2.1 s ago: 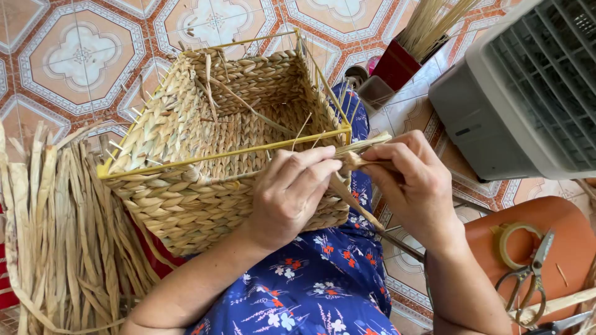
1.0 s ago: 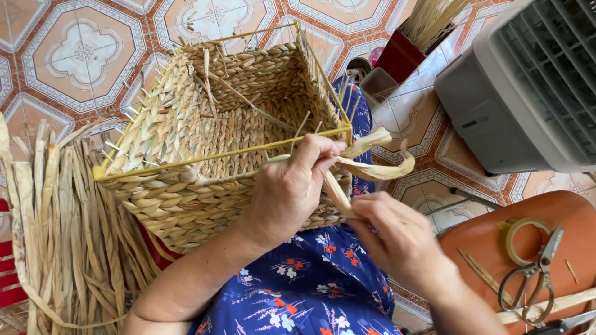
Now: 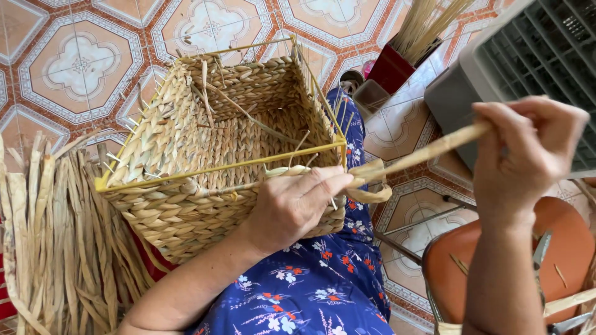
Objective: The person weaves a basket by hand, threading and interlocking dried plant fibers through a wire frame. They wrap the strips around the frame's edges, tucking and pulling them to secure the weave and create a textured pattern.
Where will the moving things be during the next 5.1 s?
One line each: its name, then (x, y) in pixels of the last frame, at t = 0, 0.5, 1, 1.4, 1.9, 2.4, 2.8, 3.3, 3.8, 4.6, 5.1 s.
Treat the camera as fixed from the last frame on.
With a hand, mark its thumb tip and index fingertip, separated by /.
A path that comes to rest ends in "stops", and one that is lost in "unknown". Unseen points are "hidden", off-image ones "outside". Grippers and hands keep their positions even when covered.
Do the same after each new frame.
woven basket with yellow wire frame: (226, 154) (227, 155) (227, 155) (229, 151) (227, 147) (232, 151) (232, 151) (231, 143) (238, 134) (234, 141) (259, 132)
long dried fiber strip: (433, 151) (302, 168) (315, 163) (334, 152) (368, 128) (461, 125) (460, 125) (392, 93) stops
short dried fiber strip: (371, 195) (364, 200) (363, 204) (359, 196) (357, 187) (371, 199) (371, 199) (373, 195) (374, 192) (361, 196) (383, 191)
left hand: (335, 190)/(348, 173) (327, 196)/(340, 176) (330, 188)/(336, 176) (326, 198)/(329, 179) (328, 162)/(326, 154) (313, 155)/(306, 124) (304, 157)/(304, 127) (371, 175)/(377, 159) (368, 167)/(372, 155) (353, 172)/(354, 163) (346, 173)/(360, 155)
right hand: (484, 121)/(485, 110) (347, 166)/(348, 151) (353, 152)/(341, 155) (350, 149)/(347, 150) (385, 113)/(381, 116) (456, 127)/(456, 124) (459, 124)/(455, 122) (375, 169)/(371, 151) (367, 166)/(367, 152) (358, 142)/(352, 142) (436, 173)/(431, 160)

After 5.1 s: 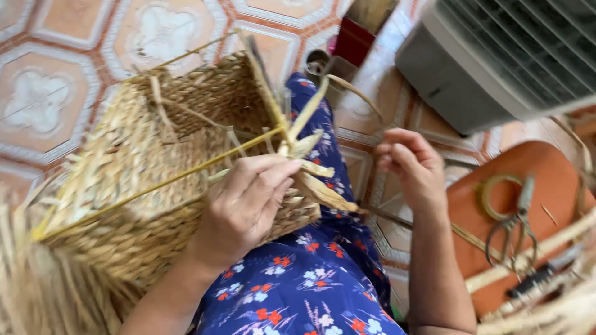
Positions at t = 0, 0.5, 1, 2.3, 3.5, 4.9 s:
woven basket with yellow wire frame: (177, 167) (180, 170) (150, 185) (141, 185) (154, 178) (188, 209)
metal scissors: (519, 221) (510, 214) (452, 226) (381, 195) (483, 238) (483, 238)
long dried fiber strip: (327, 79) (327, 79) (327, 79) (327, 79) (327, 79) (45, 147)
short dried fiber strip: (326, 194) (333, 194) (317, 200) (295, 193) (303, 182) (80, 285)
left hand: (291, 180)/(296, 161) (293, 172)/(304, 157) (275, 186)/(282, 171) (264, 185)/(258, 172) (278, 150)/(274, 87) outside
right hand: (397, 146)/(389, 134) (492, 225)/(521, 219) (446, 221)/(459, 193) (366, 182)/(381, 157) (300, 198)/(289, 155) (354, 73)/(342, 72)

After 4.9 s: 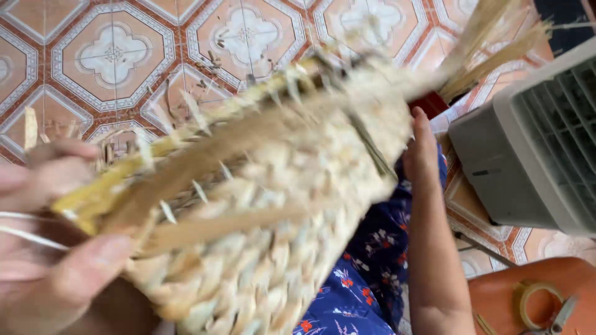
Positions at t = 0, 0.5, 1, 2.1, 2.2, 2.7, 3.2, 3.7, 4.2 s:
woven basket with yellow wire frame: (261, 191) (308, 151) (276, 142) (265, 141) (271, 142) (265, 137) (267, 137) (273, 137) (264, 140)
long dried fiber strip: (307, 112) (282, 183) (242, 173) (242, 57) (246, 53) (221, 122) (223, 127) (256, 146) (256, 146)
short dried fiber strip: (233, 223) (228, 167) (213, 166) (197, 160) (203, 161) (212, 169) (193, 154) (205, 190) (244, 168)
left hand: (173, 185)/(141, 131) (176, 130)/(183, 107) (171, 127)/(154, 113) (159, 121)/(149, 117) (161, 119)/(157, 117) (182, 126)/(189, 119) (174, 111)/(182, 111) (176, 106)/(180, 106) (176, 114)/(188, 119)
right hand: (422, 125)/(408, 120) (431, 165)/(422, 171) (398, 154)/(413, 136) (194, 131)/(198, 119) (195, 128)/(202, 114) (207, 121)/(214, 97) (204, 170)/(212, 159) (181, 184)/(179, 187) (199, 141)/(197, 140)

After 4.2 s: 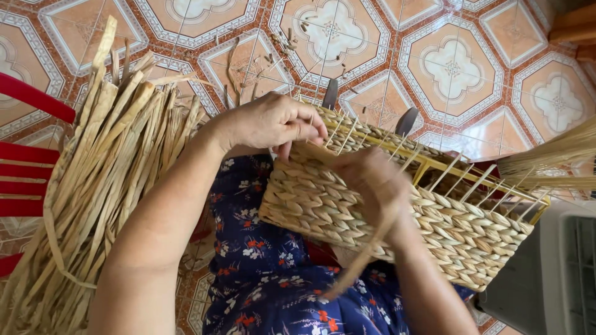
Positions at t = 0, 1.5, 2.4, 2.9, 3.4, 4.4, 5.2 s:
woven basket with yellow wire frame: (393, 200) (399, 199) (400, 193) (401, 190) (402, 196) stops
long dried fiber strip: (385, 204) (385, 204) (364, 219) (387, 174) (419, 136) (393, 177) (356, 174)
short dried fiber strip: (377, 228) (402, 188) (387, 175) (393, 211) (399, 248) (376, 202) (396, 191)
left hand: (318, 128)/(321, 134) (310, 122)/(303, 117) (330, 141)/(322, 138) (326, 146)/(328, 147) (333, 138)/(332, 129) (345, 130)/(341, 135) (345, 146)/(342, 142)
right hand: (346, 179)/(343, 175) (383, 186)/(398, 163) (395, 196)/(409, 202) (392, 180)/(395, 171) (353, 147)/(355, 135) (400, 192)/(416, 192) (364, 157)/(363, 129)

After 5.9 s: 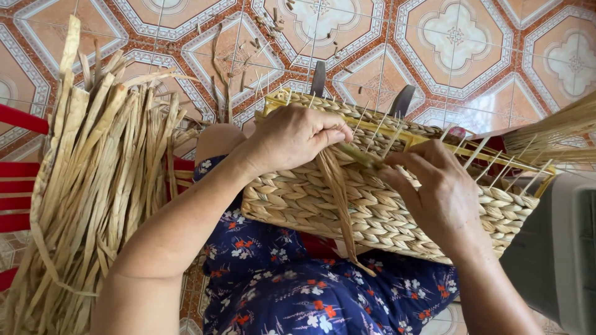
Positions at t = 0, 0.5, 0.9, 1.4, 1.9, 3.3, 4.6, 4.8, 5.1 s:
woven basket with yellow wire frame: (391, 180) (391, 179) (391, 182) (395, 185) (395, 185) (378, 183) (389, 184) stops
long dried fiber strip: (340, 205) (340, 204) (392, 161) (441, 139) (401, 180) (395, 233) (377, 187) (455, 249) (430, 244)
short dried fiber strip: (363, 158) (398, 237) (398, 237) (398, 237) (398, 237) (398, 237) (453, 133) (408, 199) (409, 195)
left hand: (343, 137)/(347, 139) (316, 129)/(318, 126) (347, 153)/(347, 141) (333, 136)/(336, 131) (351, 147)/(359, 148) (252, 168)/(247, 139) (354, 158)/(345, 157) (351, 162)/(349, 158) (360, 155)/(355, 153)
right hand: (382, 177)/(389, 161) (363, 195)/(380, 176) (388, 167)/(391, 155) (364, 143)/(361, 124) (386, 177)/(403, 152) (498, 259)/(480, 246) (392, 194)/(394, 185) (370, 175)/(376, 154) (360, 187)/(363, 180)

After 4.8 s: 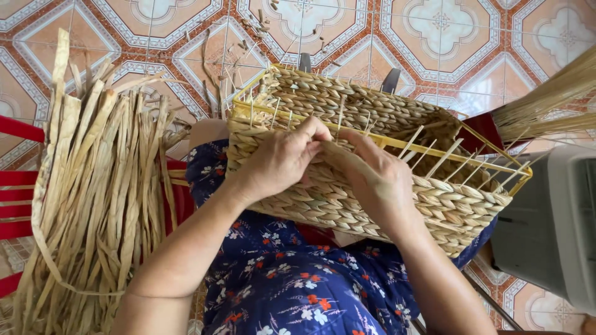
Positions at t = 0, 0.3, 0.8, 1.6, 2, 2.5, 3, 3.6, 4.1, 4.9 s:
long dried fiber strip: (438, 223) (414, 221) (378, 217) (423, 107) (431, 141) (402, 172) (386, 164) (391, 178) (379, 169) (418, 199)
short dried fiber strip: (359, 165) (363, 163) (370, 160) (370, 166) (382, 181) (398, 201) (425, 177) hidden hidden hidden
left hand: (324, 143)/(323, 139) (337, 137)/(331, 136) (342, 138)/(346, 136) (348, 138)/(343, 135) (353, 132)/(353, 134) (367, 145)/(371, 145) (366, 151)/(361, 139) (370, 157)/(367, 151) (368, 153)/(373, 151) (348, 185)/(359, 166)
right hand: (345, 155)/(348, 133) (335, 168)/(337, 159) (387, 177)/(395, 170) (377, 155)/(378, 147) (361, 163)/(361, 161) (401, 181)/(416, 174) (403, 186)/(397, 176) (404, 164)/(398, 152) (385, 152)/(385, 146) (515, 210)/(536, 201)

